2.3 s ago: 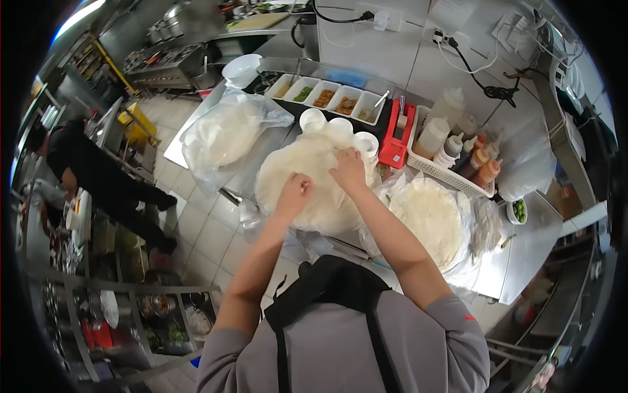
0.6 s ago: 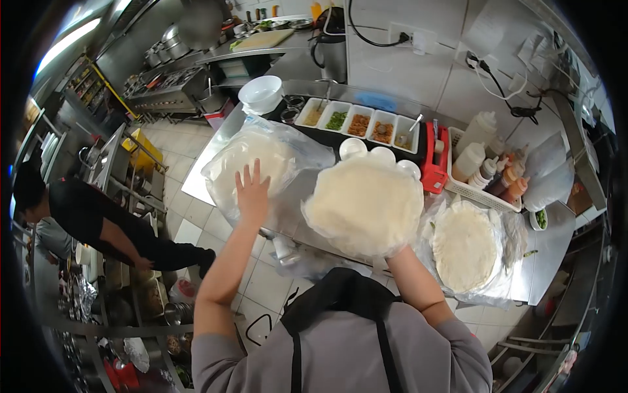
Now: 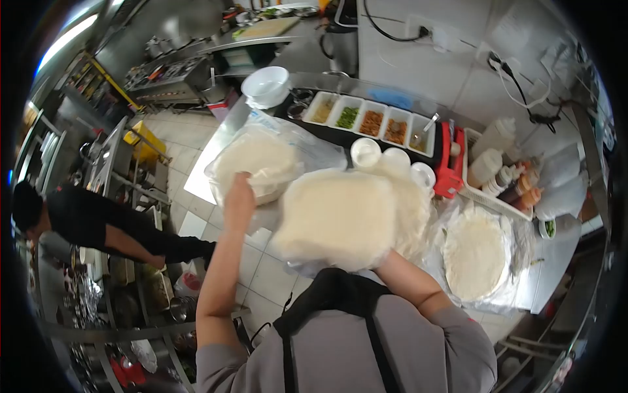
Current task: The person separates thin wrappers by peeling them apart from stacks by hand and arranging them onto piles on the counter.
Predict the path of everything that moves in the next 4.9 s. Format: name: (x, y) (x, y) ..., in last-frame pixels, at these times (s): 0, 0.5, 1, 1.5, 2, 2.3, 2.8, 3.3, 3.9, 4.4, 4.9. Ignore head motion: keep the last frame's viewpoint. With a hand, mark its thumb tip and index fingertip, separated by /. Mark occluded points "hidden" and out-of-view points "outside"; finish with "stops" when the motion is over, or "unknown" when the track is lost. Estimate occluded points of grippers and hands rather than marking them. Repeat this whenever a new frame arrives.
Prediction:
bunch of separated thin wrappers: (338, 220) (289, 192) (265, 164) (257, 168) stops
clear plastic bag of wrappers: (263, 159) (268, 152) (258, 149) (260, 161) (268, 166) (276, 172) stops
left hand: (247, 189)/(248, 176) (226, 166)/(239, 142) (229, 177)/(243, 141) (259, 200)/(245, 185) (285, 245)/(288, 244) (396, 246)/(401, 244) (448, 271)/(443, 270) (465, 265)/(462, 265) (472, 261)/(465, 265) (462, 262)/(459, 264) (463, 264)/(460, 264)
right hand: (330, 203)/(318, 193) (275, 175)/(278, 163) (254, 150)/(260, 142) (289, 133)/(295, 129) (358, 155)/(351, 155) (475, 183)/(465, 177) (505, 272)/(500, 267) (470, 291)/(470, 289) (472, 264)/(469, 265) (472, 260)/(471, 264) (484, 258)/(486, 260)

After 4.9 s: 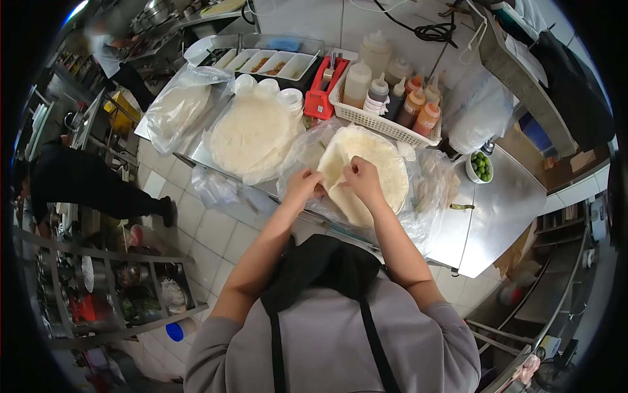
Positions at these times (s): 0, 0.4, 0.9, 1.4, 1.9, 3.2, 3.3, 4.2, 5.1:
stack of round cream wrappers: (364, 174) (368, 180) (367, 181) (363, 183) (371, 186) (358, 165) (360, 166) (354, 161) (348, 177)
single thin translucent wrapper: hidden hidden hidden hidden hidden (375, 166) (378, 163) (430, 156) (410, 185)
left hand: (321, 175)/(321, 177) (343, 162)/(336, 167) (337, 168)/(335, 162) (331, 170)/(325, 162) (368, 152)/(361, 155) (359, 154)/(358, 143) (362, 161)/(363, 148) (339, 134)/(340, 130) (337, 160)/(330, 140)
right hand: (345, 168)/(352, 172) (349, 168)/(357, 168) (355, 165)/(362, 165) (366, 162)/(370, 162) (386, 159)/(394, 156) (389, 143)/(406, 122) (389, 132)/(402, 115) (471, 122)/(476, 127) (429, 158)/(434, 152)

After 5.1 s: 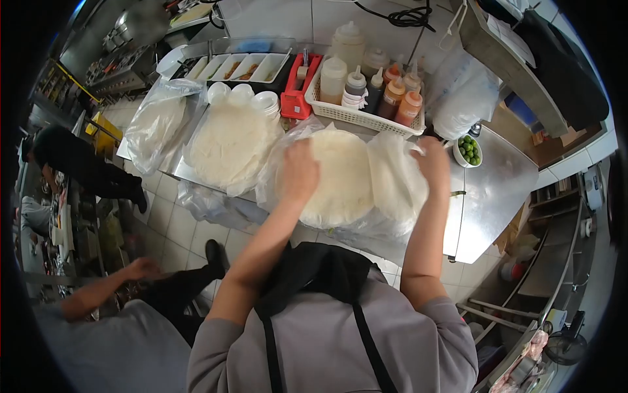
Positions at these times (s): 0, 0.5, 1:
single thin translucent wrapper: (397, 179) (395, 193) (433, 195)
left hand: (319, 162)/(309, 142) (351, 176)/(346, 153) (351, 176)/(343, 152)
right hand: (415, 149)/(419, 143) (391, 153)/(389, 149) (465, 183)/(470, 179)

